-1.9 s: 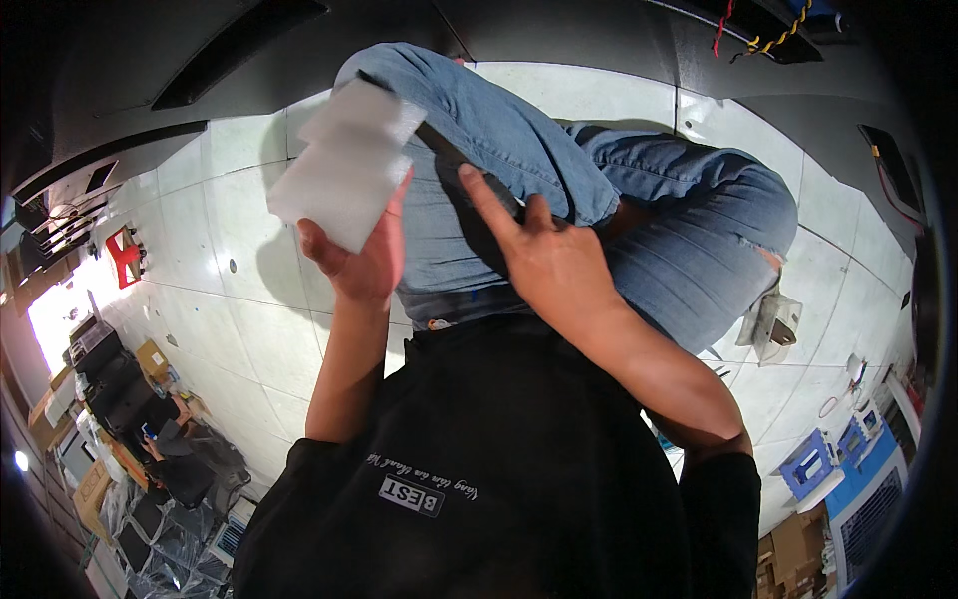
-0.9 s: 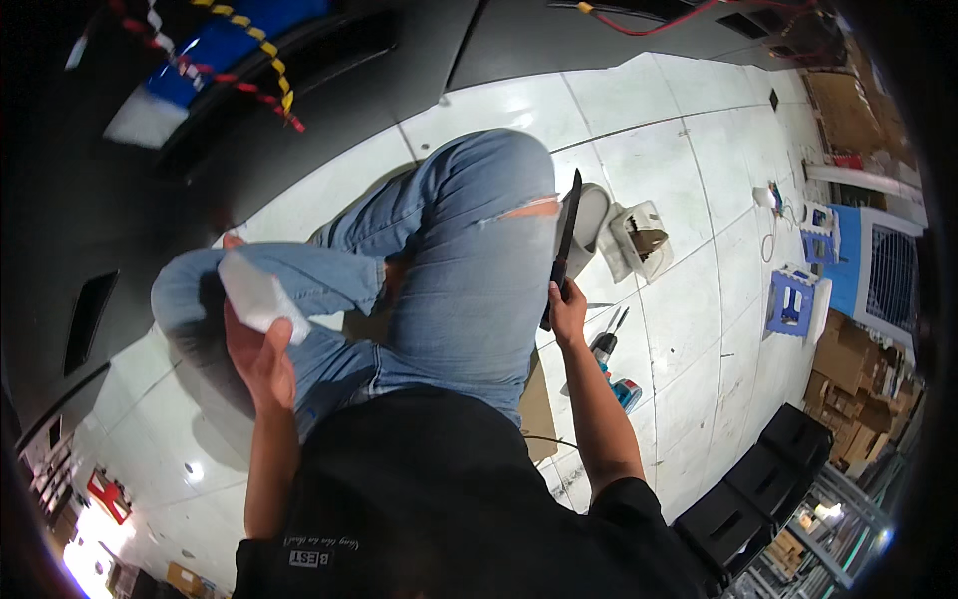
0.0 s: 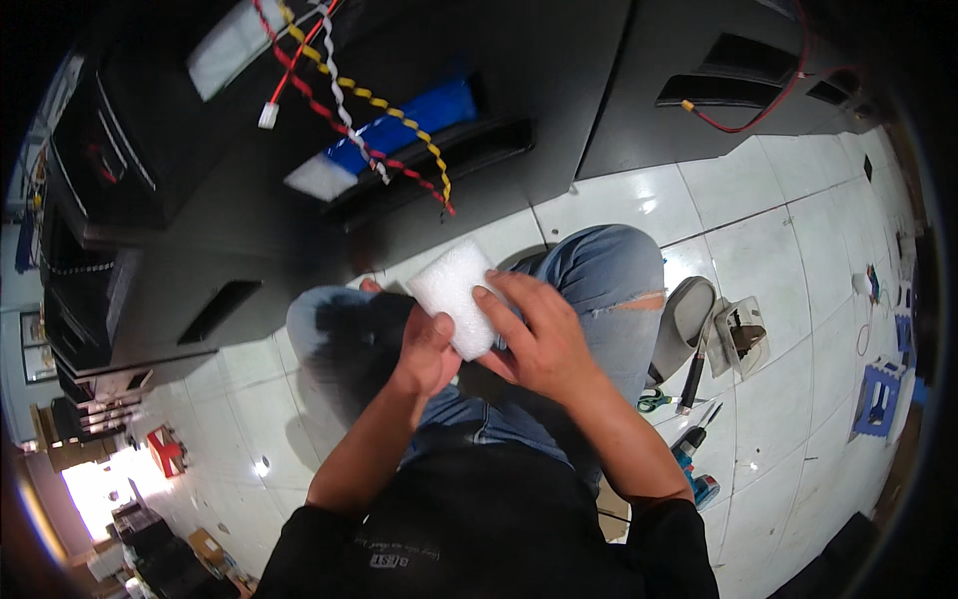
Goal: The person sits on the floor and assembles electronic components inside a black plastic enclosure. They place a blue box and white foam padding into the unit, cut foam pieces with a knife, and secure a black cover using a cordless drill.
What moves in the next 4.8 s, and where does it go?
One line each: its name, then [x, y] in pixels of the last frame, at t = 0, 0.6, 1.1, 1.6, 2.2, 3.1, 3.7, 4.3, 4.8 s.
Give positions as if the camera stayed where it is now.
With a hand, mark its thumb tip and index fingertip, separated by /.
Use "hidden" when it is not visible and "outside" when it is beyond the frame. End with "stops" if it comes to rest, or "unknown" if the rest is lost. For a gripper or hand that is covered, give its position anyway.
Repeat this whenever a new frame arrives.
small white foam block: [455, 297] [554, 248] [562, 236] [574, 156] [553, 129] [582, 131] [503, 99] [507, 95] [503, 110]
blue battery pack: [401, 127] [429, 109] [427, 117] [424, 122] [432, 136] [426, 161] [412, 166] [418, 172] [424, 169]
left hand: [425, 316]/[456, 262] [437, 166]/[460, 111] [441, 157]/[455, 126] [456, 195]/[478, 160] [442, 212]/[466, 190] [428, 234]/[467, 209] [426, 247]/[453, 218] [409, 238]/[456, 225] [407, 227]/[460, 215]
right hand: [496, 336]/[496, 287] [540, 278]/[563, 250] [544, 269]/[567, 243] [542, 198]/[575, 167] [525, 168]/[552, 131] [532, 180]/[587, 145] [500, 193]/[488, 133] [520, 176]/[479, 108] [502, 166]/[502, 116]

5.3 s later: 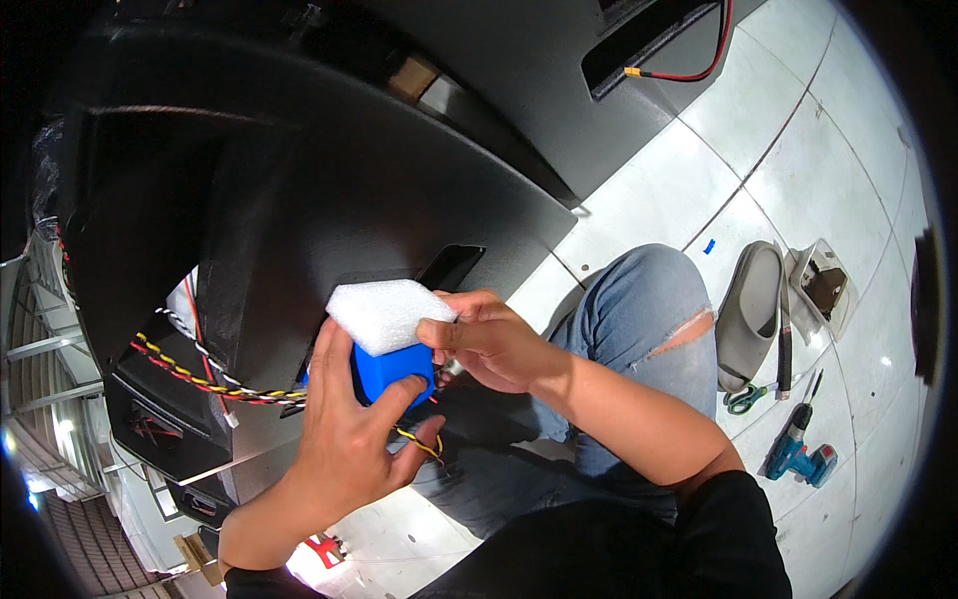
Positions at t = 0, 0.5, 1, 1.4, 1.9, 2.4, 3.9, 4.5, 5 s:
small white foam block: [386, 313] [380, 311] [375, 298] [377, 299] [368, 297] [363, 312] [374, 272] [388, 262] [375, 268]
blue battery pack: [392, 371] [403, 368] [401, 360] [382, 365] [377, 366] [341, 389] [336, 357] [350, 345] [350, 345]
bunch of twisted colored wires: [202, 377] [202, 377] [202, 377] [202, 377] [202, 377] [202, 377] [293, 379] [305, 389] [180, 379]
left hand: [421, 423]/[420, 378] [415, 402]/[414, 358] [414, 381]/[408, 331] [418, 381]/[407, 335] [414, 376]/[399, 324] [377, 417]/[342, 352] [276, 342]/[220, 285] [297, 329]/[176, 251] [345, 268]/[206, 186]
right hand: [425, 325]/[406, 336] [398, 314]/[388, 316] [393, 299]/[398, 306] [401, 294]/[413, 291] [400, 287]/[422, 286] [431, 403]/[434, 325] [381, 330]/[410, 310] [439, 297]/[444, 268] [398, 274]/[397, 274]

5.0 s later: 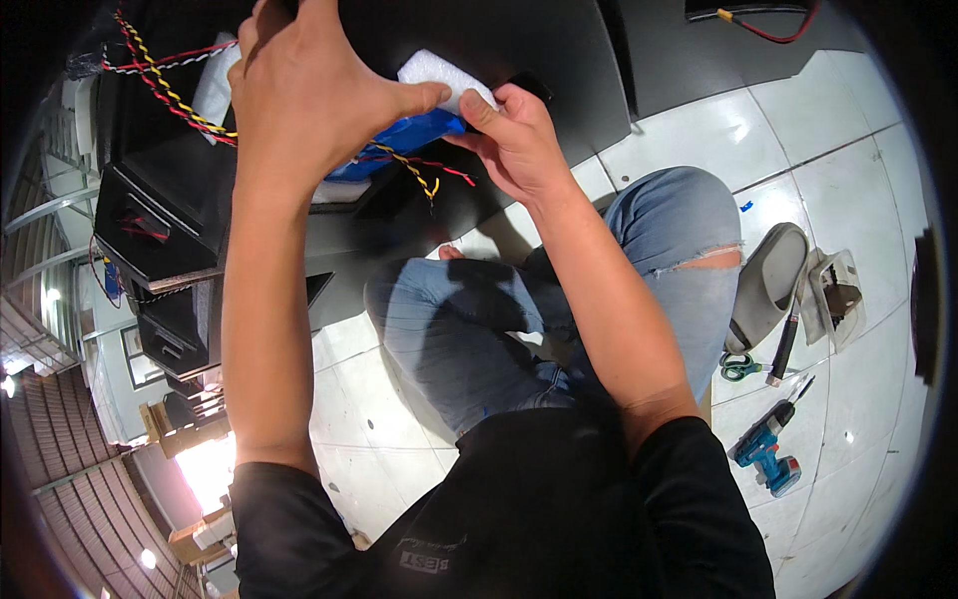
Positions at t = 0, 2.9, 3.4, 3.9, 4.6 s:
right hand: [468, 90]/[460, 99] [459, 80]/[438, 83] [465, 85]/[449, 97] [444, 146]/[468, 123] [445, 114]/[434, 93]

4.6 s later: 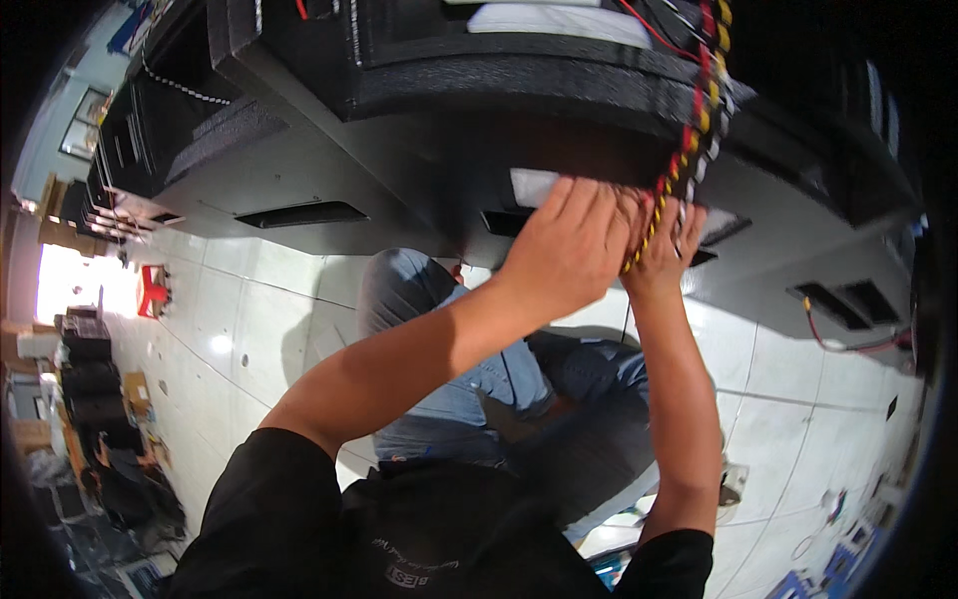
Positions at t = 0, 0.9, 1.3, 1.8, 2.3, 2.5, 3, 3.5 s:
white foam sheet: [557, 24] [557, 24] [557, 24] [557, 24] [557, 24] [593, 28] outside [463, 307]
bunch of twisted colored wires: [700, 120] [700, 120] [731, 89] [729, 74] outside stops
left hand: [614, 240]/[620, 198] [530, 339]/[550, 289] [506, 377]/[518, 344] [505, 380]/[514, 348] [515, 284]/[532, 255] [577, 40]/outside [513, 10]/outside [422, 344]/[436, 306]
right hand: [630, 209]/[640, 188] [668, 291]/[687, 272] [729, 220]/[710, 230] [725, 219]/[706, 218] [650, 366]/[659, 365] [608, 361]/[620, 355] [600, 352]/[611, 347] [619, 344]/[643, 330]

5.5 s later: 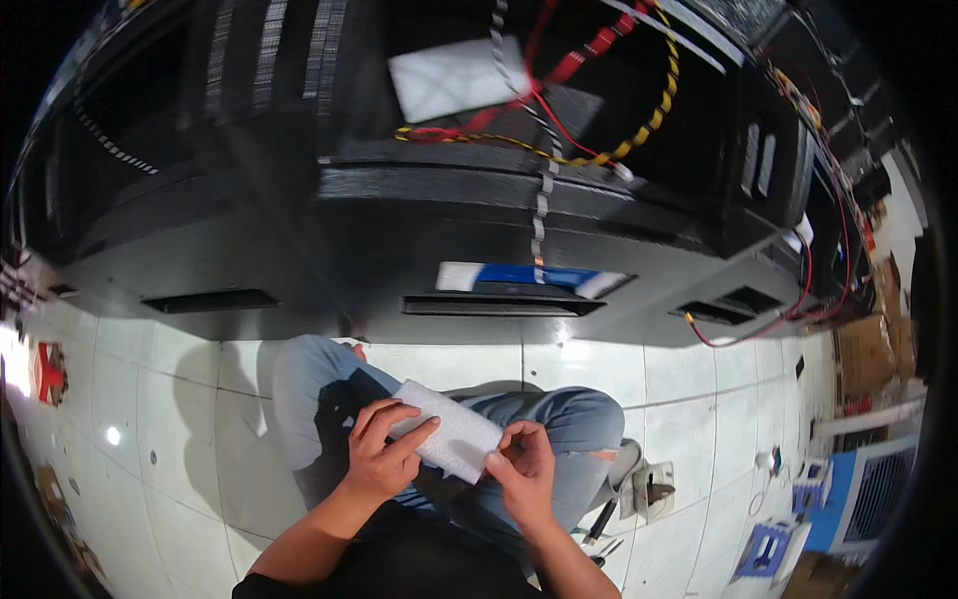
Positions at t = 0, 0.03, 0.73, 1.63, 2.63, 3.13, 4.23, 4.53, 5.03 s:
white foam sheet: [446, 430] [451, 431] [525, 322] [518, 301] [524, 303] [523, 303] [522, 315] [468, 264] [542, 282]
left hand: [415, 446]/[435, 423] [417, 443]/[441, 423] [495, 302]/[495, 298] [488, 271]/[494, 287] [485, 275]/[494, 276] [499, 282]/[490, 266] [503, 309]/[460, 271] [456, 286]/[416, 243] [511, 279]/[582, 167]
right hand: [490, 457]/[506, 433] [494, 454]/[513, 433] [569, 338]/[560, 322] [581, 275]/[562, 281] [600, 292]/[589, 278] [576, 317]/[598, 295] [571, 302]/[592, 284] [586, 352]/[614, 326] [571, 521]/[572, 530]

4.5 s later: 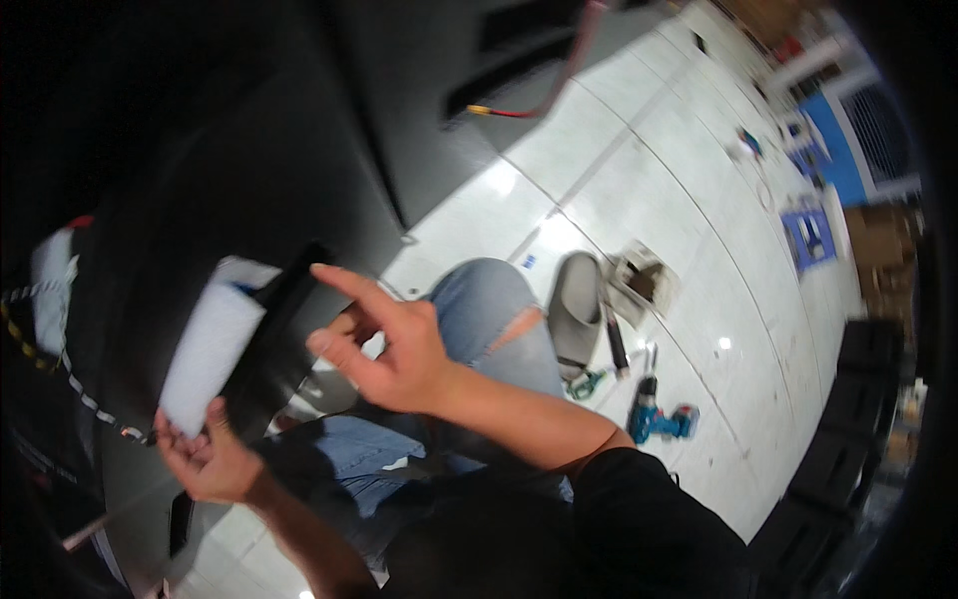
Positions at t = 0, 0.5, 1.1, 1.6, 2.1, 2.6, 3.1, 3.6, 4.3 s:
white foam sheet: [210, 353] [203, 362] [220, 325] [227, 333] [225, 341] [210, 361] [217, 339] [222, 330] [214, 328]
green-handled scissors: [585, 383] [585, 383] [615, 416] [536, 371] [313, 332] [314, 341] [307, 340] [342, 352] [331, 334]
left hand: [207, 398]/[163, 407] [189, 390]/[73, 331] [267, 390]/[240, 340] [226, 368]/[144, 226] [243, 366]/[146, 240] [161, 386]/[86, 260] [226, 375]/[125, 212] [215, 352]/[169, 208] [201, 346]/[156, 215]
right hand: [330, 335]/[333, 271] [593, 365]/[604, 368] [608, 404]/[605, 408] [538, 386]/[502, 354] [360, 375]/[312, 313] [334, 363]/[287, 314] [305, 353]/[267, 299] [275, 332]/[245, 293] [295, 320]/[262, 290]

